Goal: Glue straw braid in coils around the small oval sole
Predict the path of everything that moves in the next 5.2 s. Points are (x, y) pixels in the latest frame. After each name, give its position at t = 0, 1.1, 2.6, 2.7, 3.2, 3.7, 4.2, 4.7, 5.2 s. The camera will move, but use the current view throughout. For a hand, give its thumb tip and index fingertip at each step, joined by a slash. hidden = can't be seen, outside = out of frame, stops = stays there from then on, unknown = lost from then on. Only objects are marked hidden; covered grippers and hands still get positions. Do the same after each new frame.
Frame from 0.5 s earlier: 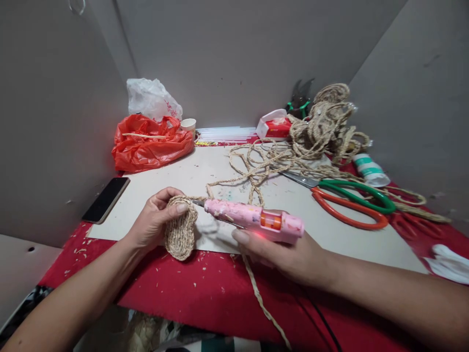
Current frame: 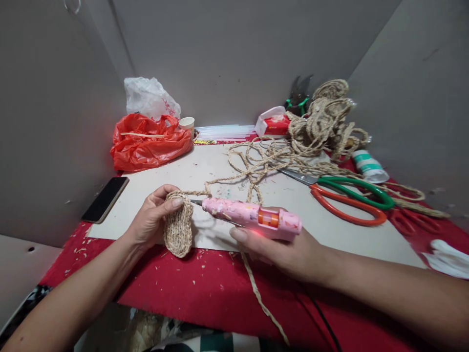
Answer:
pink hot glue gun: (251, 215) (248, 220) (245, 230) (244, 231) (236, 254) (215, 254) (217, 265) stops
small oval straw sole: (178, 225) (177, 225) (176, 225) (177, 226) (173, 223) (153, 212) (152, 222) (155, 225) (155, 225)
long straw braid: (229, 180) (229, 180) (229, 180) (229, 180) (229, 180) (229, 180) (201, 187) (186, 193) (184, 196)
left hand: (183, 202)/(178, 197) (180, 199)/(176, 196) (180, 198)/(177, 196) (180, 198)/(177, 195) (175, 196)/(171, 192) (158, 194)/(148, 187) (159, 205)/(151, 195) (160, 199)/(158, 185) (158, 196)/(161, 189)
right hand: (230, 233)/(212, 223) (227, 239)/(218, 239) (227, 248)/(242, 257) (227, 248)/(245, 258) (226, 270)/(248, 273) (229, 271)/(234, 254) (183, 198)/(177, 190) (186, 204)/(172, 203) (181, 207)/(172, 207)

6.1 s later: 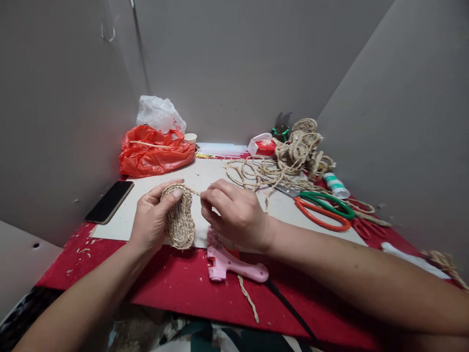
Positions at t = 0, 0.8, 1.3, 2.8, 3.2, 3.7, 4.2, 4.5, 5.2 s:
small oval straw sole: (180, 217) (181, 213) (184, 213) (191, 188) (199, 188) stops
long straw braid: (199, 195) (193, 197) (210, 213) (213, 186) (214, 188) (212, 190) (212, 192) (213, 193) (215, 199)
left hand: (184, 191)/(182, 183) (182, 189)/(180, 184) (184, 190)/(181, 184) (184, 179)/(179, 167) (213, 184)/(207, 178) (207, 187)/(201, 182) (208, 191)/(202, 187) (207, 189)/(202, 185) (206, 184)/(201, 182)
right hand: (207, 201)/(204, 207) (200, 206)/(193, 204) (201, 211)/(192, 205) (205, 193)/(214, 179) (217, 193)/(213, 177) (216, 187)/(210, 185) (219, 193)/(214, 195) stops

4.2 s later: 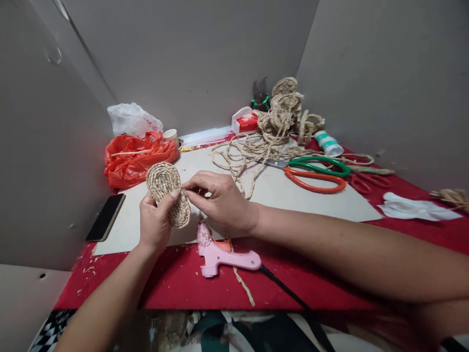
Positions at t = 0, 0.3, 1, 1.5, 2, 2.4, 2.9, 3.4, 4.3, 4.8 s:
pink hot glue gun: (218, 256) (218, 256) (218, 256) (218, 256) (218, 256) (218, 256) (218, 256) (218, 256) (218, 256) (232, 241)
small oval straw sole: (169, 195) (168, 195) (167, 195) (170, 198) (166, 196) (169, 200) (170, 203) (165, 197) (156, 194) (155, 197)
long straw braid: (191, 190) (192, 190) (194, 196) (191, 197) (199, 204) (197, 204) (189, 201) (186, 200) (225, 183) (225, 183)
left hand: (178, 192)/(174, 189) (177, 191)/(173, 187) (173, 187)/(172, 185) (180, 192)/(175, 186) (175, 190)/(173, 187) (173, 188)/(173, 187) (177, 192)/(176, 193) (171, 185)/(171, 185) (157, 182)/(161, 181) (156, 184)/(160, 184)
right hand: (187, 192)/(183, 195) (187, 193)/(180, 195) (184, 190)/(182, 193) (183, 193)/(181, 198) (184, 192)/(180, 196) (183, 190)/(181, 196) (183, 195)/(180, 203) (182, 191)/(181, 206) (215, 247)/(220, 231) (253, 256)/(238, 249)

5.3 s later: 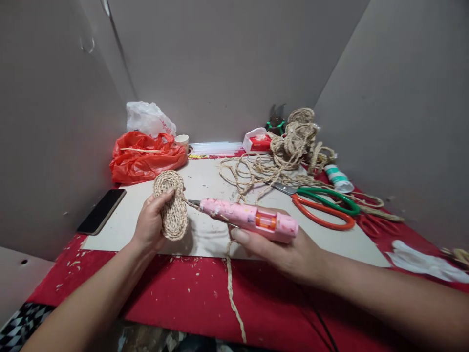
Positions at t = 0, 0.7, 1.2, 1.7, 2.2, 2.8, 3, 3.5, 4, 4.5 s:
pink hot glue gun: (248, 217) (235, 223) (233, 226) (230, 227) (232, 230) (236, 235) (235, 238) (236, 237) (236, 241) (235, 246)
small oval straw sole: (171, 204) (178, 208) (180, 210) (180, 209) (178, 206) (177, 206) (176, 205) stops
left hand: (175, 191)/(177, 190) (182, 193)/(185, 194) (183, 195)/(187, 195) (184, 195)/(189, 195) (182, 193)/(187, 193) (180, 193)/(185, 193) (179, 192)/(185, 192) (177, 191)/(184, 191) stops
right hand: (231, 235)/(218, 231) (222, 235)/(233, 241) (219, 236)/(234, 241) (219, 236)/(233, 241) (220, 239)/(230, 244) (219, 242)/(229, 246) (220, 246)/(232, 249) (221, 245)/(231, 250) (220, 247)/(230, 251) (219, 253)/(233, 261)

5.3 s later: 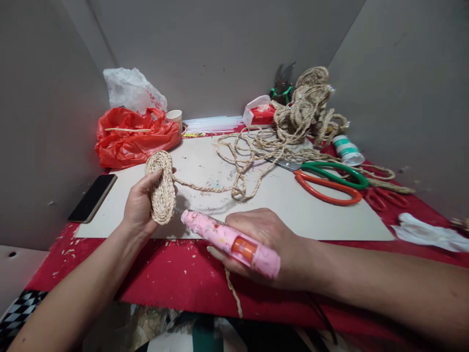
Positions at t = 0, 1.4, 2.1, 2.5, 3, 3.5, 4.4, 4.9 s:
pink hot glue gun: (229, 241) (214, 267) stops
small oval straw sole: (161, 187) (154, 187) (159, 188) (166, 190) (170, 191) (170, 193) (162, 191) (151, 182)
long straw braid: (210, 189) (180, 188) (187, 195) (198, 203) (205, 208) (207, 218) (202, 217) (193, 198)
left hand: (161, 171)/(170, 171) (160, 174)/(160, 176) (165, 177)/(166, 177) (170, 177)/(171, 177) (177, 181)/(177, 181) (180, 182)/(180, 181) (173, 179)/(174, 179) (154, 167)/(155, 167)
right hand: (213, 250)/(229, 254) (183, 198)/(174, 194) (185, 198)/(174, 195) (194, 188)/(185, 192) (183, 191)/(189, 188) (178, 193)/(189, 190) (169, 193)/(181, 189) (184, 193)/(185, 189)

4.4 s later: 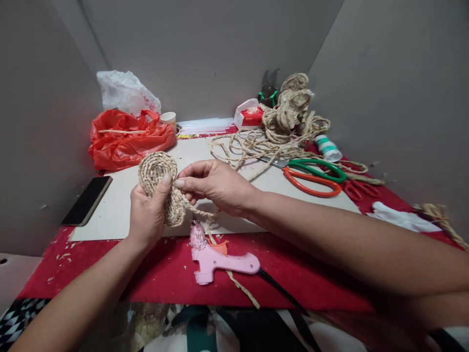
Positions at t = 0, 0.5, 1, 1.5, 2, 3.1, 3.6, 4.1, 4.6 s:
small oval straw sole: (163, 189) (152, 180) (153, 182) (155, 183) (156, 184) (142, 180) (134, 157) (149, 139) (189, 194)
long straw braid: (202, 212) (192, 196) (185, 195) (184, 198) (184, 197) (182, 198) (180, 190) (199, 180) (237, 185)
left hand: (172, 177)/(173, 178) (155, 165)/(155, 166) (159, 168)/(161, 169) (163, 169)/(162, 168) (161, 170)/(163, 170) (141, 161)/(143, 162) (126, 136)/(134, 140) (155, 132)/(162, 133) (147, 170)/(157, 167)
right hand: (170, 190)/(181, 187) (184, 189)/(184, 186) (189, 199)/(186, 202) (189, 203)/(187, 205) (185, 204)/(186, 202) (188, 209)/(183, 207) (172, 194)/(167, 184) (186, 168)/(187, 162) (222, 173)/(210, 167)

